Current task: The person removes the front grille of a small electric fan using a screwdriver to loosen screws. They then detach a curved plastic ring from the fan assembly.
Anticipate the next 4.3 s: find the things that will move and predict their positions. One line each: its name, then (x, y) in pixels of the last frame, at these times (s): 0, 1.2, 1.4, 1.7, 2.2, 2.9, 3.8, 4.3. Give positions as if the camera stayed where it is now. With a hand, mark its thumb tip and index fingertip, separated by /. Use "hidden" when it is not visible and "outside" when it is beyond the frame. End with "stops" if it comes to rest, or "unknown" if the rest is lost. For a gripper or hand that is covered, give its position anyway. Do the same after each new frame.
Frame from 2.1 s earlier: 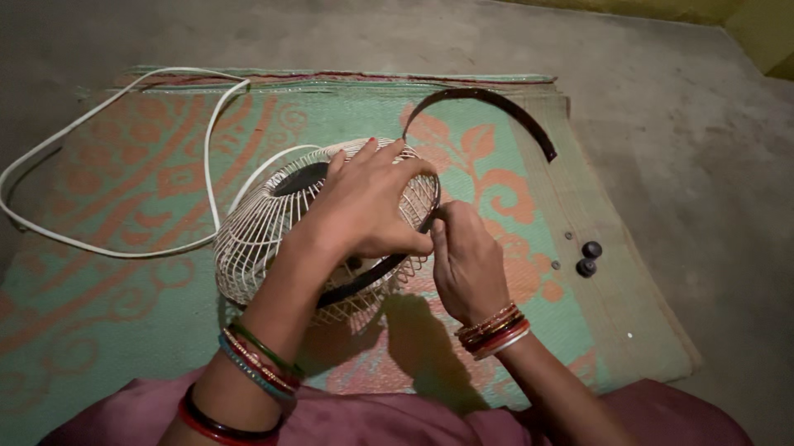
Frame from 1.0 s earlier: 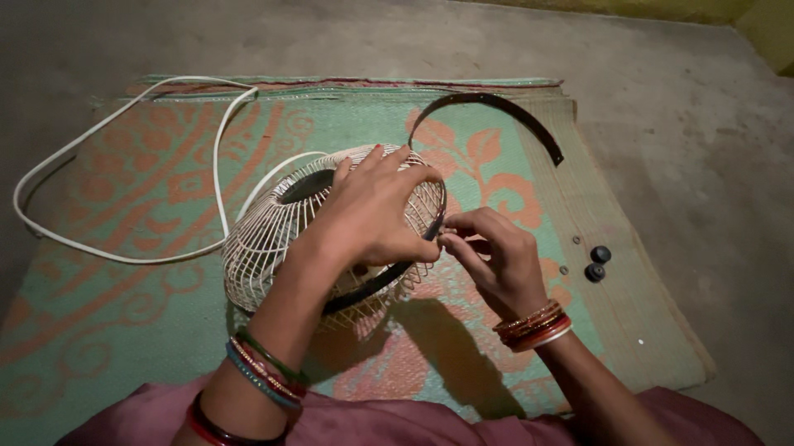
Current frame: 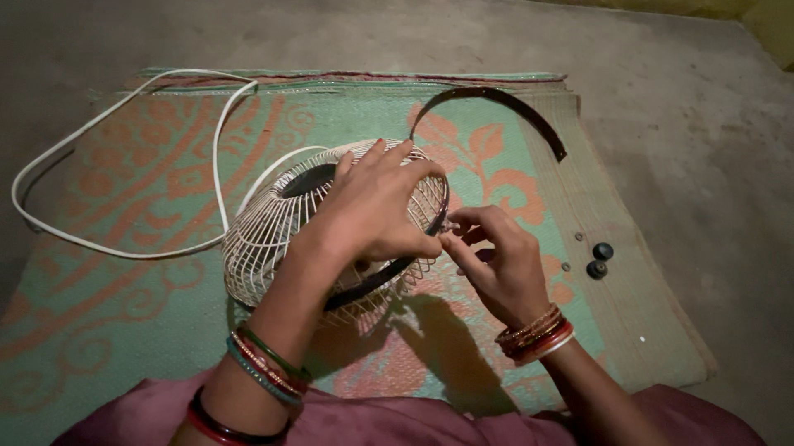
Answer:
right hand: (445, 237)/(452, 218) (451, 229)/(450, 219) (450, 226)/(450, 226) (447, 222)/(452, 234) (446, 237)/(445, 224) (449, 217)/(454, 239) (445, 237)/(451, 220) (449, 228)/(452, 225)

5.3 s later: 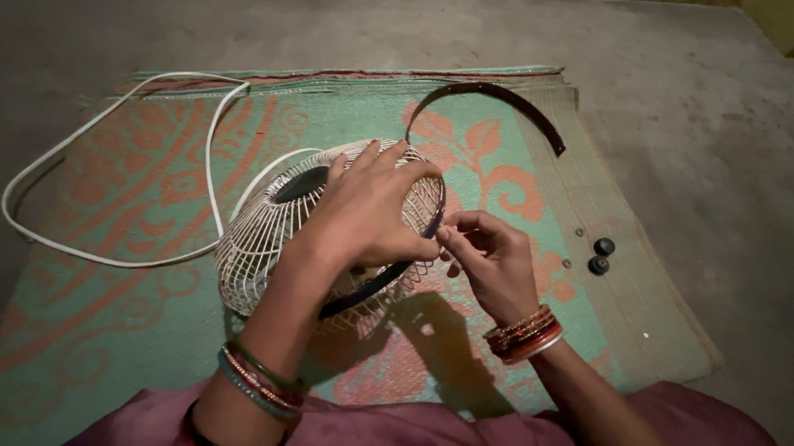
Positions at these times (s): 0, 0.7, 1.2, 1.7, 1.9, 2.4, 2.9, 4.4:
small electric fan with white wire grille: (331, 238) (330, 237) (333, 238) (330, 240) (332, 241) (329, 242) (341, 240) (419, 254)
left hand: (431, 258)/(436, 165) (430, 257)/(437, 163) (434, 256)/(436, 166) (435, 251)/(435, 168) (435, 250)/(437, 169) (434, 253)/(435, 169) (317, 177)/(279, 149) (340, 189)/(312, 200)
right hand: (445, 231)/(442, 225) (443, 236)/(446, 221) (448, 232)/(448, 220) (446, 231)/(444, 222) (449, 230)/(447, 223) (526, 205)/(507, 245) (410, 235)/(434, 198) (466, 236)/(479, 205)

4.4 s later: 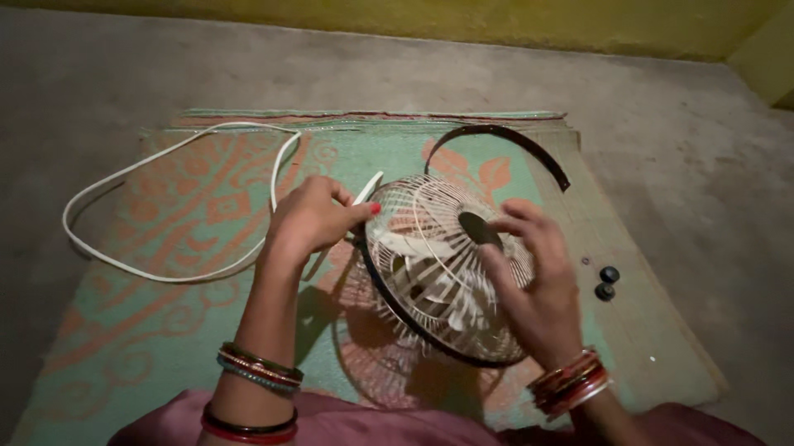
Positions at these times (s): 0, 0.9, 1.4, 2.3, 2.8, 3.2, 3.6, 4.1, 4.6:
small electric fan with white wire grille: (444, 270) (456, 258) (502, 253) (458, 204) (447, 194) (449, 192) (454, 193) (454, 197) (444, 212)
left hand: (376, 212)/(348, 223) (395, 226)/(409, 193) (448, 239)/(432, 215) (419, 181)/(387, 169) (415, 156)/(399, 147) (419, 153)/(403, 145) (424, 152)/(410, 143) (421, 151)/(410, 142) (422, 159)/(412, 150)
right hand: (488, 254)/(498, 228) (431, 281)/(446, 170) (511, 264)/(516, 221) (479, 158)/(483, 136) (462, 134)/(469, 120) (465, 128)/(482, 107) (446, 168)/(467, 155) (445, 158)/(456, 152) (445, 170)/(428, 152)

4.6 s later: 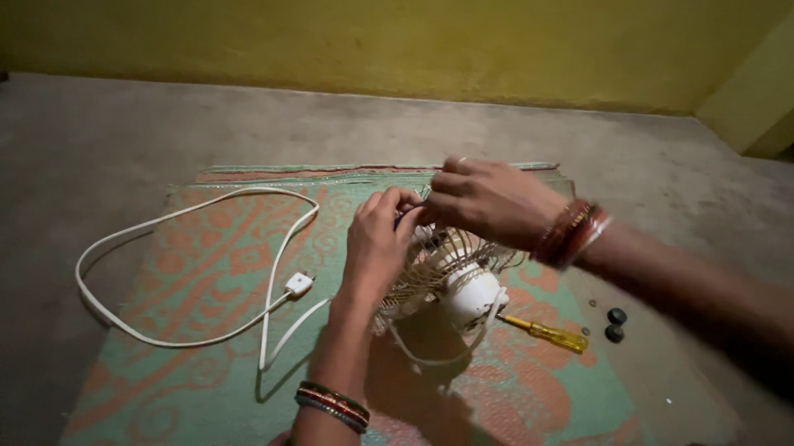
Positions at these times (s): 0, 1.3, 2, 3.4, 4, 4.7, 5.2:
small electric fan with white wire grille: (440, 258) (460, 260) (466, 265) (463, 272) (484, 281) (485, 276) (509, 265)
left hand: (418, 210)/(409, 202) (451, 227)/(418, 206) (475, 237)/(436, 202) (473, 243)/(442, 206) (503, 268)/(447, 202) (386, 227)/(379, 230) (418, 247)/(411, 241)
right hand: (439, 220)/(423, 204) (466, 227)/(497, 223) (491, 248)/(518, 244) (489, 264)/(504, 246) (522, 298)/(537, 237) (537, 291)/(540, 234) (594, 267)/(577, 227)

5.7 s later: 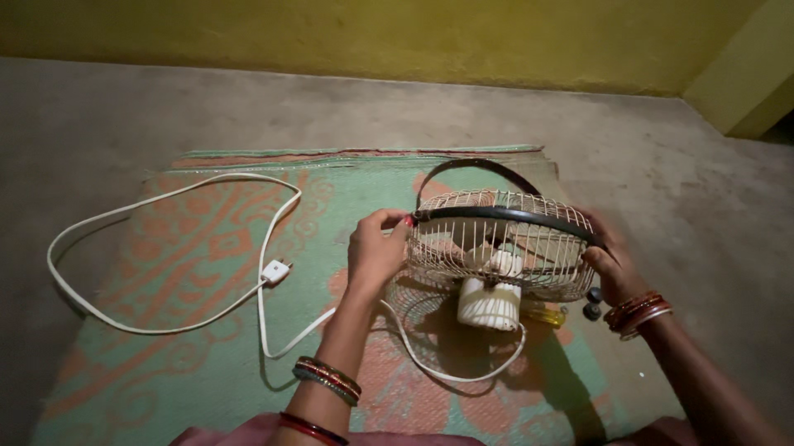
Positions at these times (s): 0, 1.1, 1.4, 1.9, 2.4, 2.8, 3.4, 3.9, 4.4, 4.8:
small electric fan with white wire grille: (500, 251) (501, 281) (483, 290) (481, 282) (482, 282) (472, 252) (462, 252) (453, 262) stops
left hand: (407, 222)/(403, 217) (410, 244)/(414, 228) (401, 231)/(387, 239) (437, 244)/(395, 230) (439, 253)/(399, 219) (429, 234)/(383, 182) (415, 236)/(378, 183) (384, 230)/(365, 212) (366, 216)/(361, 224) (370, 216)/(366, 225)
right hand: (588, 250)/(569, 211) (540, 298)/(525, 259) (490, 294)/(484, 255) (570, 269)/(564, 254) (560, 263)/(531, 271) (573, 257)/(546, 243) (539, 282)/(543, 252) (521, 290)/(537, 250) (525, 299)/(536, 252) (529, 310)/(540, 258)

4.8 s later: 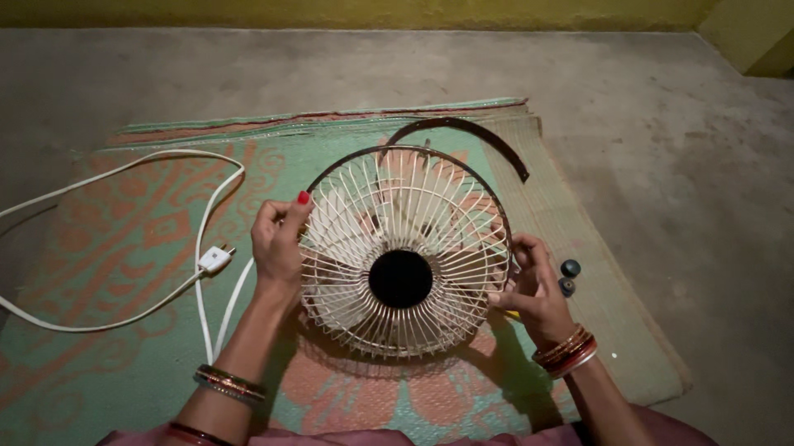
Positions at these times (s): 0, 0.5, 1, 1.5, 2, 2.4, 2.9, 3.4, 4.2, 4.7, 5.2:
small electric fan with white wire grille: (403, 254) (409, 255) (406, 251) (410, 249) (407, 253) (410, 253) (418, 235) (425, 217) (390, 201) (395, 199) (388, 213)
left hand: (303, 200)/(302, 210) (312, 202)/(306, 212) (321, 200)/(314, 203) (332, 204)/(334, 189) (336, 216)/(313, 187) (344, 226)/(308, 184) (333, 224)/(338, 208) (362, 230)/(357, 199) (325, 196)/(304, 179) (352, 220)/(313, 170) (300, 206)/(304, 173)
right hand: (492, 304)/(508, 241) (498, 303)/(511, 236) (500, 283)/(507, 231) (505, 279)/(519, 234) (391, 376)/(395, 313) (415, 345)/(399, 310) (434, 334)/(449, 260) (440, 310)/(454, 222) (339, 234)/(345, 181) (437, 150)/(460, 134) (450, 226)/(480, 214)

